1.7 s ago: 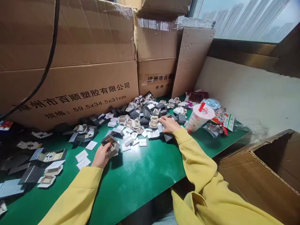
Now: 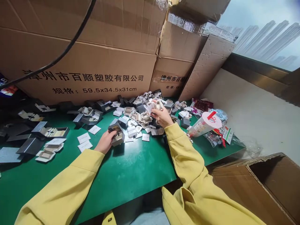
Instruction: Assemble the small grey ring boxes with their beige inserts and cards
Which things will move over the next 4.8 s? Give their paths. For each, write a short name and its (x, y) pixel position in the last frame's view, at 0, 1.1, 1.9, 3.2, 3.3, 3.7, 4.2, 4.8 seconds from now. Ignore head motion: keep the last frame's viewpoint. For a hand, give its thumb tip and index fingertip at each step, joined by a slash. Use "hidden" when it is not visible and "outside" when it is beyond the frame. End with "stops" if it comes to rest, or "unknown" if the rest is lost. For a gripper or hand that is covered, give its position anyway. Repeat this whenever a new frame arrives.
beige folded insert: hidden hidden (177, 120) (171, 112) hidden hidden hidden hidden
beige folded insert: hidden hidden hidden hidden hidden (166, 121) (173, 112) hidden
right hand: (152, 110)/(153, 101) (167, 115)/(163, 114) (180, 116)/(179, 115) (175, 112)/(173, 108) (170, 115)/(166, 113) (166, 122)/(165, 119) (175, 113)/(173, 113) (172, 130)/(171, 126)

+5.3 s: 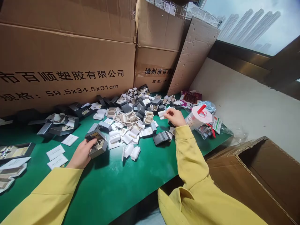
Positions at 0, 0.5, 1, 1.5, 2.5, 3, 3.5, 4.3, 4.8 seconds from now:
small grey ring box: (97, 143) (97, 143) (97, 142) (97, 143) (101, 145) (100, 147) (90, 145) (98, 147) (99, 146)
beige folded insert: hidden hidden hidden hidden (99, 112) (99, 121) (110, 107) hidden hidden
left hand: (100, 139)/(100, 136) (100, 138)/(99, 138) (101, 138)/(99, 136) (99, 139)/(100, 136) (98, 141)/(104, 138) (99, 144)/(103, 140) (93, 140)/(98, 136) (98, 142)/(100, 140) (99, 140)/(99, 140)
right hand: (163, 115)/(164, 116) (169, 128)/(168, 124) (169, 128)/(166, 128) (167, 129)/(167, 129) (96, 113)/(100, 110) (95, 111)/(97, 112) (118, 107)/(117, 109) (161, 98)/(162, 96) (153, 110)/(157, 93)

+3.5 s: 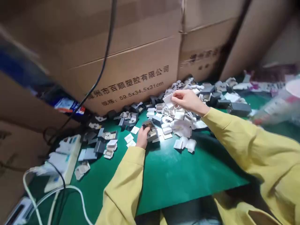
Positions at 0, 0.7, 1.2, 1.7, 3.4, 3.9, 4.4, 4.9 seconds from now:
small grey ring box: (150, 131) (157, 133) (157, 133) (157, 134) (162, 133) (160, 133) (155, 127) (161, 136)
beige folded insert: hidden hidden hidden hidden hidden (174, 95) (178, 90) hidden
left hand: (153, 127)/(155, 125) (158, 129)/(158, 128) (158, 128)/(157, 128) (157, 128)/(157, 128) (161, 128)/(161, 130) (159, 127)/(160, 127) (155, 126)/(156, 124) (163, 132)/(165, 130)
right hand: (176, 98)/(174, 100) (223, 88)/(223, 85) (208, 102)/(214, 83) unknown

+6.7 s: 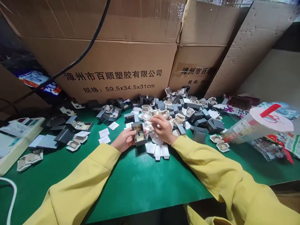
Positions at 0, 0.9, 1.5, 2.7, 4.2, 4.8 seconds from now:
small white card: (148, 124) (146, 127) (147, 127) (139, 134) hidden hidden
left hand: (138, 131)/(142, 126) (139, 131)/(141, 126) (140, 132)/(141, 125) (141, 140)/(142, 125) (141, 140)/(143, 125) (142, 137)/(142, 127)
right hand: (154, 123)/(149, 123) (152, 125)/(146, 124) (152, 127)/(147, 127) (145, 134)/(142, 135) (144, 132)/(146, 135) (144, 136)/(138, 136)

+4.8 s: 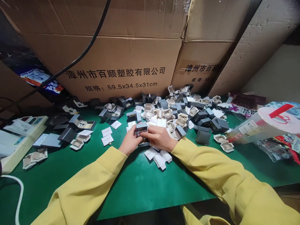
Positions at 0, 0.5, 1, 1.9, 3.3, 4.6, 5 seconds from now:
small grey ring box: (142, 134) (142, 134) (136, 130) (134, 129) (134, 130) (142, 135) (144, 135)
left hand: (145, 137)/(145, 126) (144, 136)/(144, 126) (139, 133)/(136, 124) (138, 132)/(134, 122) (139, 132)/(136, 123) (147, 137)/(145, 125) (145, 133)/(146, 126)
right hand: (147, 136)/(141, 135) (149, 136)/(142, 132) (150, 128)/(148, 124) (148, 130)/(147, 128) (154, 131)/(154, 127) (147, 133)/(142, 132) (148, 131)/(143, 128)

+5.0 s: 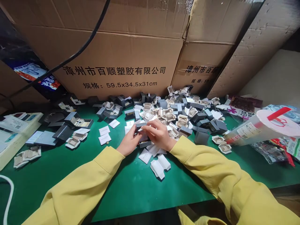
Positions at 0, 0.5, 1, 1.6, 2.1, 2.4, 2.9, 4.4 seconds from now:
small grey ring box: (142, 134) (143, 135) (143, 136) (143, 136) (143, 137) (144, 138) (142, 135) (133, 130)
left hand: (144, 132)/(145, 126) (144, 133)/(144, 124) (146, 132)/(145, 126) (145, 132)/(144, 126) (146, 133)/(146, 127) (146, 134)/(146, 126) (143, 131)/(142, 125) (136, 124)/(137, 120)
right hand: (147, 131)/(142, 128) (146, 130)/(141, 128) (147, 129)/(142, 128) (146, 129)/(143, 127) (145, 129)/(141, 128) (144, 131)/(140, 127) (146, 129)/(141, 123) (147, 127)/(142, 122)

